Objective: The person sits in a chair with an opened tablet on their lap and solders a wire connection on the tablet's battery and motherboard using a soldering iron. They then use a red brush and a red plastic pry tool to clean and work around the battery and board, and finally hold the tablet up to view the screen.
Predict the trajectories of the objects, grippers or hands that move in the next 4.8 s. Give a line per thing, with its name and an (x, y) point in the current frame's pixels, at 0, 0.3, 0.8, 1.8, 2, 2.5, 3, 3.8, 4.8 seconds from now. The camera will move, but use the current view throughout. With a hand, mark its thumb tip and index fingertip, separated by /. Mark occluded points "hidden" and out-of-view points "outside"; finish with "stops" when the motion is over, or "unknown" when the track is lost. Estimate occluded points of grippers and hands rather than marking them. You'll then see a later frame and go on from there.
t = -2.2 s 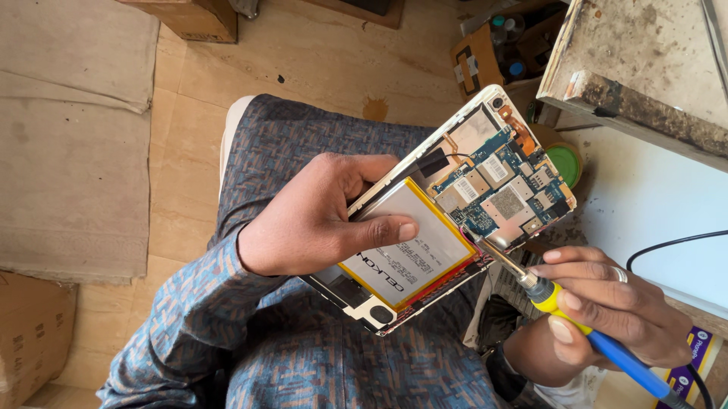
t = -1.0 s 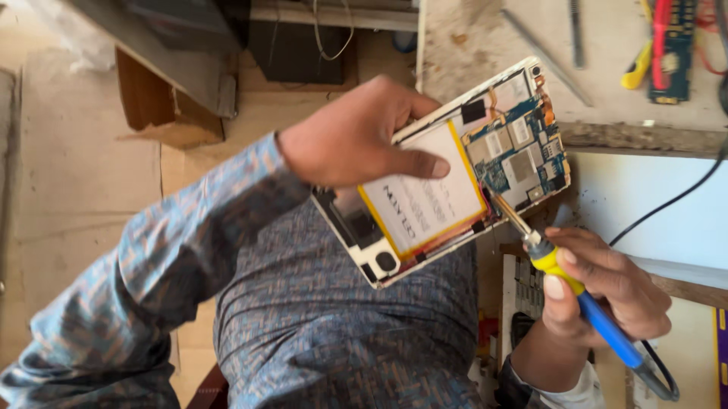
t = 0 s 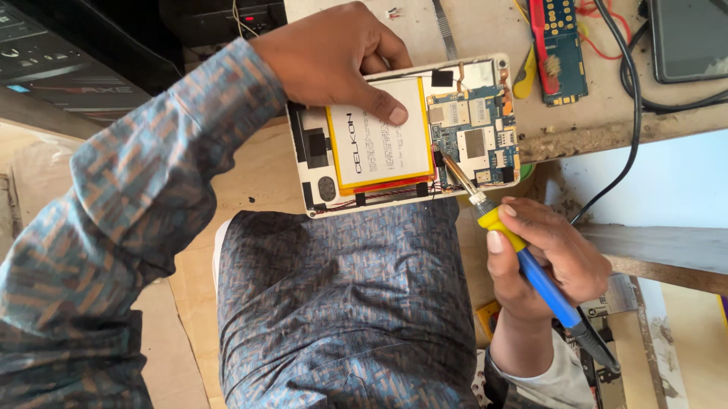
blue and yellow soldering iron: (515, 242) (519, 236) (522, 233) (523, 230) (525, 229) (593, 255) (605, 258) (571, 236) (563, 173)
left hand: (393, 121)/(396, 86) (401, 122)/(395, 75) (403, 125)/(398, 81) (410, 149)/(412, 140) (409, 149)/(409, 139) (428, 155)/(426, 140) (426, 163)/(425, 149) (373, 191)/(371, 179) (327, 178)/(303, 125)
right hand: (500, 224)/(511, 208) (499, 218)/(517, 199) (500, 215)/(520, 198) (500, 210)/(516, 190) (505, 210)/(518, 195) (602, 251)/(622, 232) (612, 249)/(618, 229) (575, 242)/(591, 209) (522, 166)/(566, 157)

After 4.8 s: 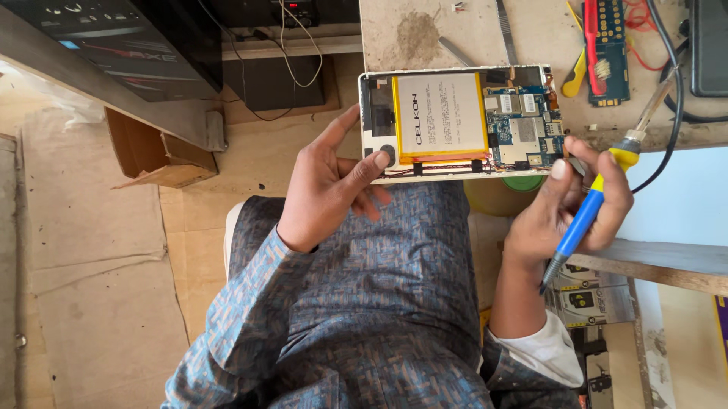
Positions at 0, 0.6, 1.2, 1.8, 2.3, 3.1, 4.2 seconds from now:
opened white tablet: (461, 125) (473, 169) (426, 230) (425, 236) (415, 240) (382, 233) (369, 225)
blue and yellow soldering iron: (609, 174) (669, 250) (661, 306) (678, 330) (662, 324) (598, 287) (632, 285)
left hand: (384, 158)/(357, 109) (370, 236)/(352, 165) (353, 302)/(375, 247) (346, 305)/(367, 247) (340, 308)/(356, 250) (322, 300)/(338, 242) (315, 282)/(330, 229)
right hand: (569, 165)/(613, 159) (602, 221)/(694, 239) (589, 269)/(700, 276) (603, 306)/outside (585, 299)/outside (527, 269)/(645, 262) (648, 331)/(617, 249)

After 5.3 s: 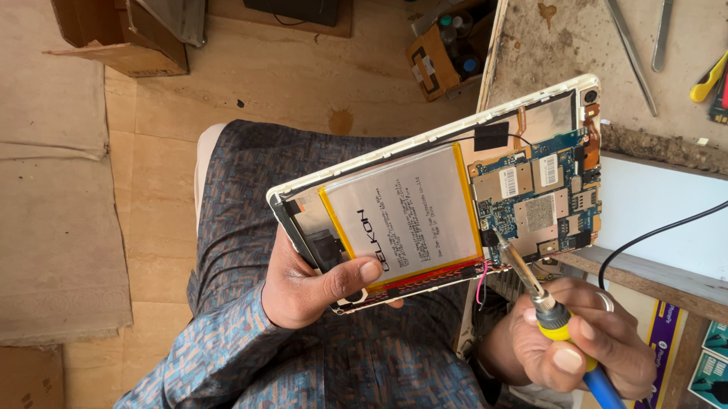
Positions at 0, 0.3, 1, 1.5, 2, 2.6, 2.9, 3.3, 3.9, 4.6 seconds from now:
blue and yellow soldering iron: (562, 335) (555, 333) (551, 331) (545, 330) (541, 330) (542, 330) (545, 331) (545, 332) (555, 333) (598, 348)
right hand: (580, 355)/(582, 325) (574, 348)/(574, 317) (565, 345)/(566, 321) (553, 341)/(568, 326) (550, 340)/(565, 322) (552, 341)/(565, 321) (556, 343)/(570, 322) (556, 342)/(570, 322) (566, 344)/(576, 326) (623, 360)/(635, 344)

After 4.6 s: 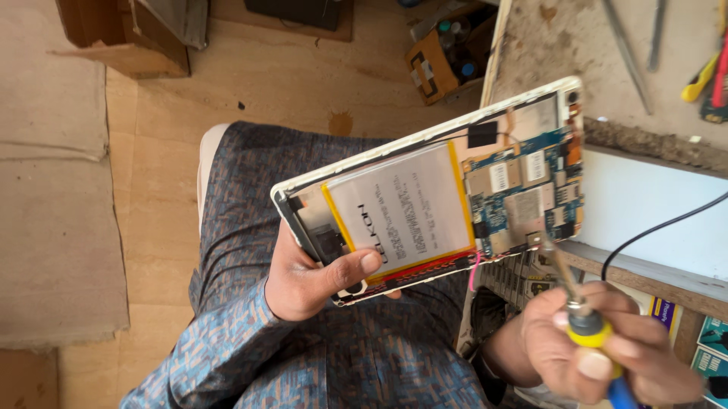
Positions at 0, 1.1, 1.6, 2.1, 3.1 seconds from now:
opened white tablet: (444, 197) (393, 192) (451, 199) (574, 256) (431, 290)
red toothbrush: (720, 77) (720, 77) (720, 77) (720, 77) outside
left hand: (371, 261)/(378, 202) (352, 257)/(342, 203) (414, 262)/(400, 204) (483, 328)/(481, 232) (413, 322)/(406, 258)
right hand: (617, 351)/(628, 336) outside outside outside/(669, 243) outside

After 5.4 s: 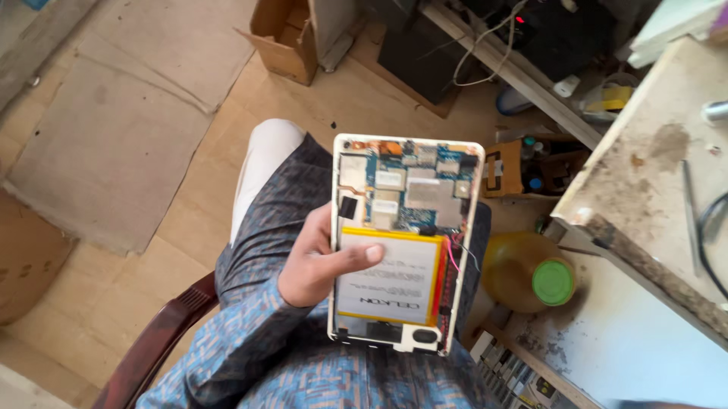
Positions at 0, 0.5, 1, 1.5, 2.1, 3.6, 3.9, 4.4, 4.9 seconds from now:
opened white tablet: (403, 243) (369, 273) (367, 269) (376, 273) (378, 276) (378, 280) (381, 282) (385, 284) (378, 272)
red toothbrush: hidden (461, 253) (395, 235) (411, 235) (409, 247) (453, 297) (459, 324) (459, 316) (443, 350)
left hand: (376, 252)/(391, 216) (352, 281)/(369, 255) (350, 282)/(368, 269) (360, 285)/(379, 271) (361, 289)/(379, 275) (353, 293)/(371, 279) (354, 294)/(370, 281) (356, 292)/(376, 280) (358, 284)/(372, 265)
right hand: outside/(720, 290) (492, 249)/(494, 244) (388, 255)/(393, 240) (394, 267)/(402, 251) (401, 272)/(408, 259) (434, 347)/(464, 307) (439, 316)/(457, 308) (446, 317)/(440, 299) (454, 337)/(479, 315)

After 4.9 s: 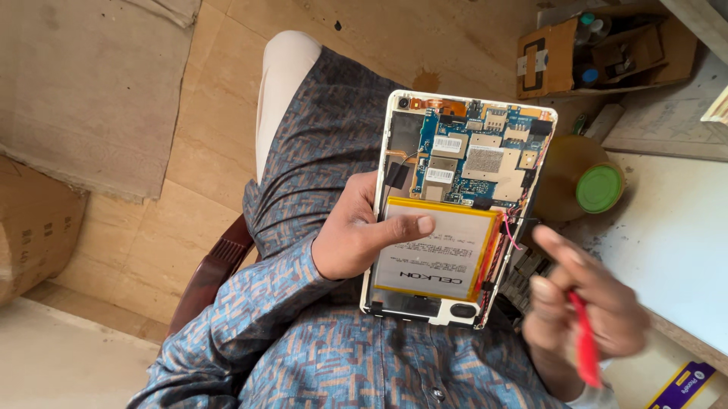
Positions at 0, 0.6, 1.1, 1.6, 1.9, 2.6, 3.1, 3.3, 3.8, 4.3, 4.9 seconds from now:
red toothbrush: (578, 312) (529, 296) (534, 306) (591, 261) (607, 250) (545, 227) (556, 224) (557, 223) (674, 238) (640, 211) (522, 217)
left hand: (429, 226)/(442, 201) (433, 228)/(446, 204) (458, 232)/(466, 214) (445, 216)/(455, 198) (440, 212)/(449, 201) (448, 231)/(456, 210) (445, 222)/(452, 205) (438, 221)/(448, 204) (437, 218)/(448, 206) (436, 215)/(447, 204) (446, 228)/(454, 214)
right hand: (544, 274)/(580, 249) (501, 258)/(496, 239) (492, 281)/(492, 261) (607, 250)/(568, 252) (686, 283)/(575, 241) (541, 221)/(568, 220) (524, 213)/(557, 222) (527, 211)/(558, 219) (665, 223)/(673, 241) (659, 215)/(652, 225) (528, 206)/(552, 208)

